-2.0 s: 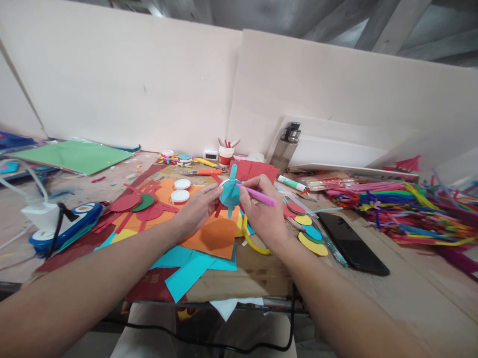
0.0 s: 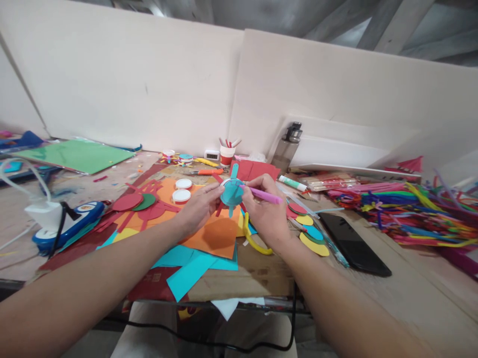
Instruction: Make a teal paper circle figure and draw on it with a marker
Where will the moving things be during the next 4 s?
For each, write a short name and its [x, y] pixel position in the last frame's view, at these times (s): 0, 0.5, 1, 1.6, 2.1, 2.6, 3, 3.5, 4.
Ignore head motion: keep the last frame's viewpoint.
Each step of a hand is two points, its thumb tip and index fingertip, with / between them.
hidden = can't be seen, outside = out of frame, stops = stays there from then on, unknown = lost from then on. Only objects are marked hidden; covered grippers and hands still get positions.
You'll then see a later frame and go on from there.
teal paper circle figure with strips: [232, 193] [232, 193] [232, 192] [229, 187] [232, 183] [239, 184] [233, 195] [231, 189] [230, 189]
pink marker: [262, 195] [266, 194] [266, 193] [271, 191] [271, 186] [270, 187] [261, 188] [260, 190] [252, 199]
left hand: [228, 186]/[231, 194] [229, 186]/[231, 195] [229, 186]/[230, 195] [224, 180]/[229, 189] [224, 180]/[228, 183] [224, 182]/[230, 186] [225, 186]/[227, 189] stops
right hand: [246, 187]/[248, 192] [248, 185]/[249, 190] [247, 185]/[250, 189] [251, 181]/[253, 185] [261, 175]/[257, 174] [246, 182]/[249, 176] [237, 191]/[239, 182] [246, 183]/[246, 175] [236, 191]/[236, 191]

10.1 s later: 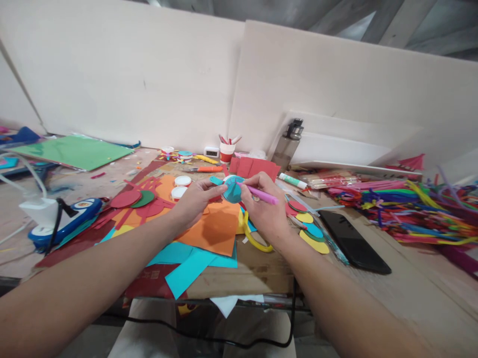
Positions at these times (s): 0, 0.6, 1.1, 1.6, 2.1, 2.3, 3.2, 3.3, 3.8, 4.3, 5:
pink marker: [260, 194] [262, 193] [263, 192] [265, 192] [268, 191] [269, 192] [268, 182] [268, 181] [270, 183] [254, 195] [254, 196]
left hand: [230, 185]/[230, 187] [230, 184]/[229, 188] [229, 183]/[228, 188] [229, 183]/[228, 188] [230, 184]/[229, 187] [230, 184]/[229, 188] [225, 179]/[228, 181] [213, 166]/[224, 174] [226, 187]/[223, 191] [227, 185]/[225, 186] [228, 188]/[228, 187]
right hand: [243, 185]/[245, 190] [243, 184]/[247, 189] [244, 183]/[247, 188] [245, 181]/[249, 188] [248, 180]/[250, 186] [248, 179]/[251, 186] [245, 179]/[251, 170] [243, 182]/[248, 170] [251, 175]/[251, 169] [232, 188]/[237, 187] [234, 187]/[239, 191]

